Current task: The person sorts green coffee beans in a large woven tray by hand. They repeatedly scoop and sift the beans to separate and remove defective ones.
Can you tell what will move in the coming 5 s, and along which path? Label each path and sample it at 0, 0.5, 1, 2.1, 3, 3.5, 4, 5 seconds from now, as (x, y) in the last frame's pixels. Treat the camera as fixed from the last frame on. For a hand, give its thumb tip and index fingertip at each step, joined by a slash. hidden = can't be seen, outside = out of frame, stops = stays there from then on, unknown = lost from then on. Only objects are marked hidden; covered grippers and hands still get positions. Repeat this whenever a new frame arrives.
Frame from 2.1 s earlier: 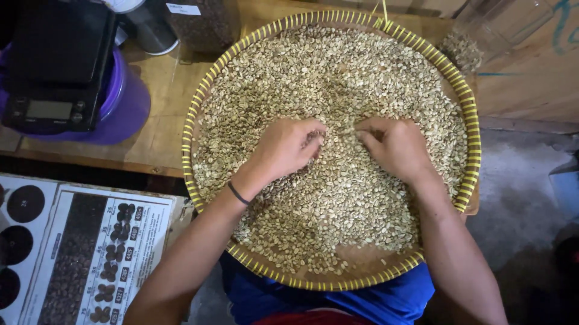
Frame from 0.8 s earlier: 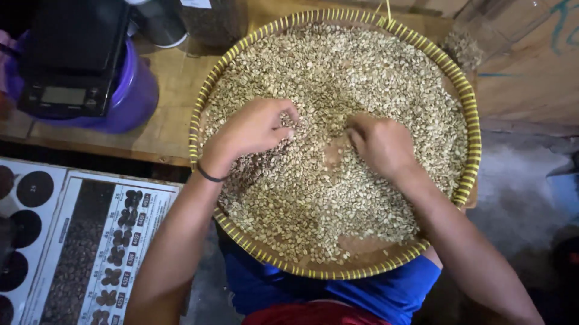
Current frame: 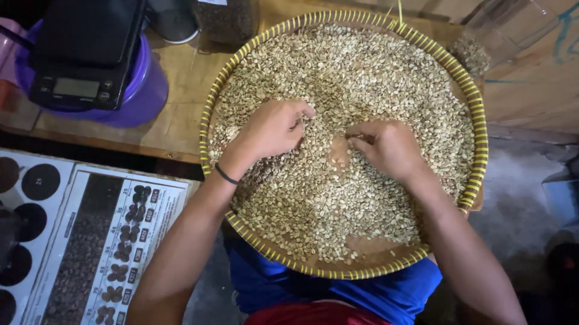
left hand: (299, 130)/(311, 120) (306, 136)/(309, 125) (302, 117)/(306, 116) (312, 142)/(311, 148) (338, 111)/(334, 109) (399, 134)/(406, 85) (355, 119)/(334, 84) (415, 160)/(396, 133)
right hand: (350, 145)/(343, 137) (343, 138)/(345, 135) (369, 108)/(357, 104) (358, 114)/(348, 102) (356, 105)/(334, 112) (364, 117)/(349, 122) (519, 3)/outside (399, 102)/(396, 79)

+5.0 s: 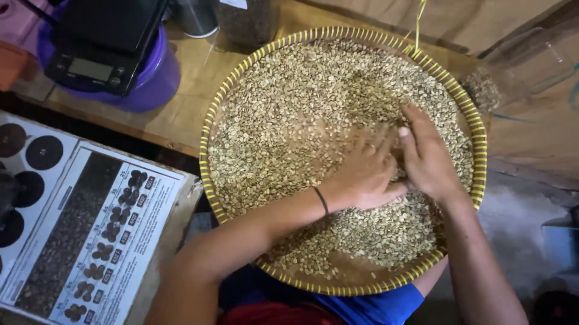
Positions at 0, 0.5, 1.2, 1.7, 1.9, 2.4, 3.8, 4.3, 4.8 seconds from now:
left hand: (408, 188)/(395, 157) (312, 144)/(323, 117) (336, 144)/(336, 142) (347, 135)/(344, 129) (357, 127)/(359, 129) (360, 155)/(364, 149) (342, 104)/(344, 115) (351, 146)/(354, 146) (351, 118)/(350, 128)
right hand: (400, 129)/(402, 106) (380, 162)/(385, 134) (368, 156)/(366, 149) (393, 137)/(392, 132) (408, 146)/(385, 144) (375, 160)/(373, 152) (363, 157)/(363, 154) (394, 135)/(383, 133) (379, 151)/(379, 146)

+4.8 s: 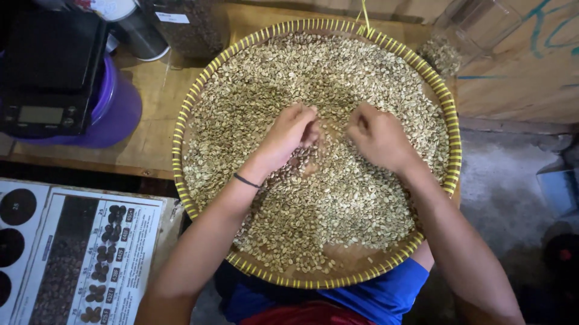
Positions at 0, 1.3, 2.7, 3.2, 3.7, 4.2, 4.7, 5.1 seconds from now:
left hand: (314, 111)/(316, 121) (307, 144)/(306, 147) (307, 145)/(308, 145) (297, 130)/(304, 126) (312, 152)/(312, 153) (292, 122)/(295, 136) (313, 173)/(320, 168) (320, 164)/(319, 163)
right hand: (350, 137)/(350, 133) (333, 148)/(325, 140) (319, 151)/(316, 147) (327, 146)/(328, 146) (325, 154)/(321, 149) (324, 155)/(331, 153) (323, 150)/(332, 151) (353, 140)/(340, 150)

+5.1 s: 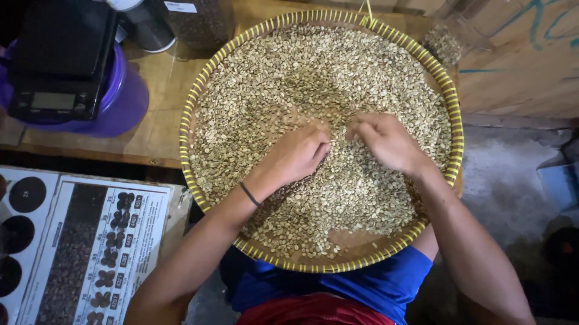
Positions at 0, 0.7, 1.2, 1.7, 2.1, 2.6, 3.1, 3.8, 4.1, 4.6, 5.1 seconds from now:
left hand: (327, 150)/(325, 149) (301, 112)/(307, 124) (311, 155)/(313, 152) (306, 145)/(306, 144) (303, 124)/(311, 126) (313, 166)/(310, 162) (346, 188)/(334, 170) (327, 157)/(331, 144) (291, 125)/(292, 123) (305, 137)/(311, 134) (309, 145)/(314, 139)
right hand: (359, 124)/(346, 134) (340, 146)/(346, 146) (340, 152)/(330, 145) (320, 168)/(318, 161) (348, 137)/(339, 136) (338, 146)/(340, 142) (349, 138)/(346, 129) (327, 131)/(338, 125) (346, 118)/(346, 103) (338, 135)/(332, 129) (342, 139)/(337, 133)

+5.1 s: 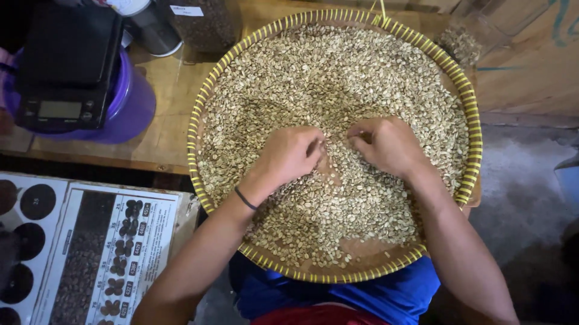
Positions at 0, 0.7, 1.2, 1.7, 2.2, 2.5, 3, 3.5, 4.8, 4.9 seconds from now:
left hand: (318, 152)/(323, 146) (321, 146)/(321, 147) (318, 132)/(315, 133) (305, 114)/(306, 116) (314, 156)/(315, 157) (312, 164)/(314, 162) (325, 174)/(326, 174) (296, 111)/(305, 116) (304, 146)/(299, 152) (308, 144)/(300, 149)
right hand: (352, 146)/(346, 140) (337, 145)/(335, 139) (345, 134)/(344, 136) (343, 174)/(338, 168) (344, 170)/(340, 169) (334, 175)/(332, 171) (371, 144)/(363, 148) (328, 162)/(322, 153) (326, 152)/(324, 145) (327, 151)/(327, 148)

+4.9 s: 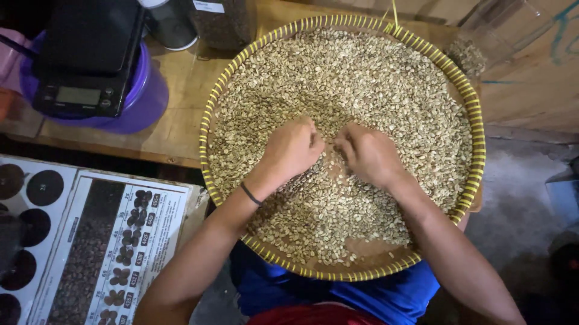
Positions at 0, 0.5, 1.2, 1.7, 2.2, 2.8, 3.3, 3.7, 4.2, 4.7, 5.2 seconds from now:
left hand: (319, 143)/(311, 148) (301, 101)/(304, 110) (298, 141)/(301, 139) (307, 130)/(304, 134) (303, 114)/(307, 117) (313, 151)/(315, 153) (318, 165)/(315, 165) (323, 163)/(313, 165) (319, 117)/(330, 120) (312, 105)/(343, 110) (449, 134)/(430, 94)
right hand: (338, 151)/(338, 148) (335, 119)/(329, 113) (349, 120)/(335, 129) (317, 162)/(314, 161) (339, 135)/(326, 143) (327, 151)/(330, 152) (365, 117)/(349, 117) (337, 138)/(331, 130) (373, 92)/(373, 106) (391, 101)/(367, 92) (354, 127)/(339, 145)

